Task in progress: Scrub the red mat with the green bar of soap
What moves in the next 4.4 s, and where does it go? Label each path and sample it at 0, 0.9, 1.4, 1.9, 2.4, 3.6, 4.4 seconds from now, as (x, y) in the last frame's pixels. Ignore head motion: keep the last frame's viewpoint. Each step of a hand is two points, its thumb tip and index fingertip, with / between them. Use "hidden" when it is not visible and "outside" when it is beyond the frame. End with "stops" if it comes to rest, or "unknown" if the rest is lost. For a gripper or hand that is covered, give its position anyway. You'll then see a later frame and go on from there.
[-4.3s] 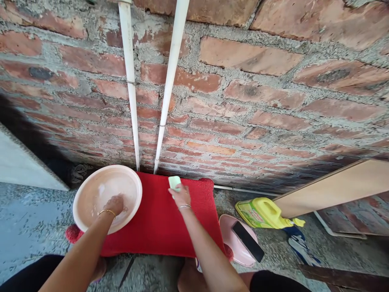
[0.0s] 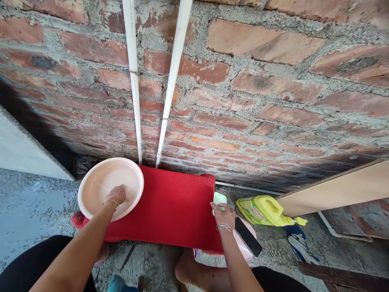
light green soap bar: (219, 203) (176, 197) (197, 204) (146, 202) (204, 210) (140, 207) (213, 219)
right hand: (210, 202)/(215, 205) (170, 203)/(175, 202) (190, 205)/(195, 208) (140, 210)/(145, 208) (199, 212)/(203, 216) (129, 215)/(139, 205) (205, 220)/(210, 219)

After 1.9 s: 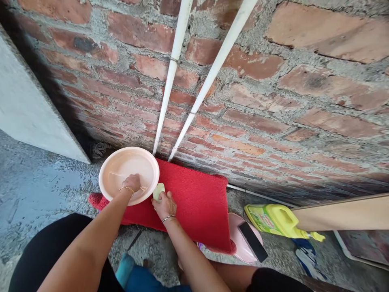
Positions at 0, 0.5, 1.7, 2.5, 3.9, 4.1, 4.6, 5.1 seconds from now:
light green soap bar: (159, 193) (216, 210) (153, 197) (225, 220) (146, 222) (135, 221) (182, 227) (226, 233)
left hand: (139, 186)/(138, 179) (139, 186)/(137, 180) (139, 185)/(137, 179) (138, 189)/(137, 185) (139, 190)/(141, 185) stops
right hand: (153, 200)/(158, 199) (210, 210)/(214, 215) (143, 203)/(152, 195) (217, 219)/(222, 219) (142, 236)/(146, 227) (135, 235)/(138, 222) unknown

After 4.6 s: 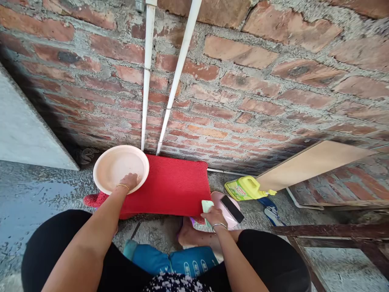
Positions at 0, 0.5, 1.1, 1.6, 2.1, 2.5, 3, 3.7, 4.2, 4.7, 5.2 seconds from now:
light green soap bar: (175, 206) (210, 203) (136, 202) (164, 187) (164, 182) (180, 183) (181, 183) (162, 166) (191, 171) (158, 164) (197, 168)

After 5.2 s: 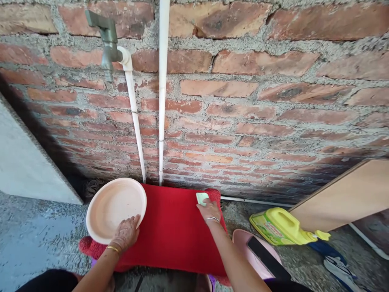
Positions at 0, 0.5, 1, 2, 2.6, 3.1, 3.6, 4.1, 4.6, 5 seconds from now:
light green soap bar: (203, 201) (167, 192) (211, 203) (213, 214) (191, 219) (203, 228) (203, 234) (203, 240) (232, 255) (192, 252)
right hand: (199, 204)/(202, 202) (166, 198)/(167, 193) (200, 206)/(204, 204) (206, 219)/(210, 216) (189, 230)/(191, 222) (200, 233)/(202, 229) unknown

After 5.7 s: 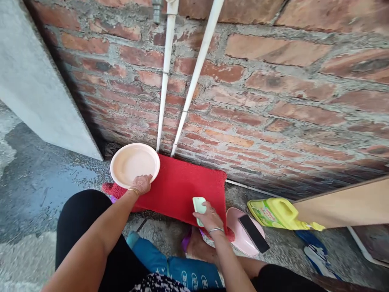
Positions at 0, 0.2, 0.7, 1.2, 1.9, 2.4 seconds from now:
light green soap bar: (200, 210) (157, 203) (171, 204) (203, 212) (171, 193) (214, 204)
right hand: (195, 214)/(200, 205) (156, 213)/(159, 203) (168, 212)/(171, 205) (191, 212)/(199, 210) (166, 199)/(170, 193) (208, 203)/(212, 206)

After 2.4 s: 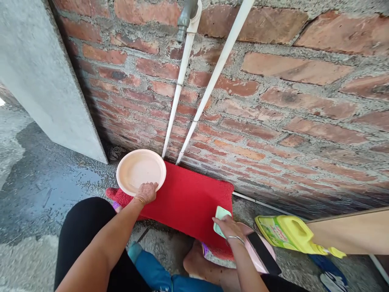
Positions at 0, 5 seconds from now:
light green soap bar: (222, 219) (194, 213)
left hand: (153, 190)/(155, 187) (91, 187)/(94, 188)

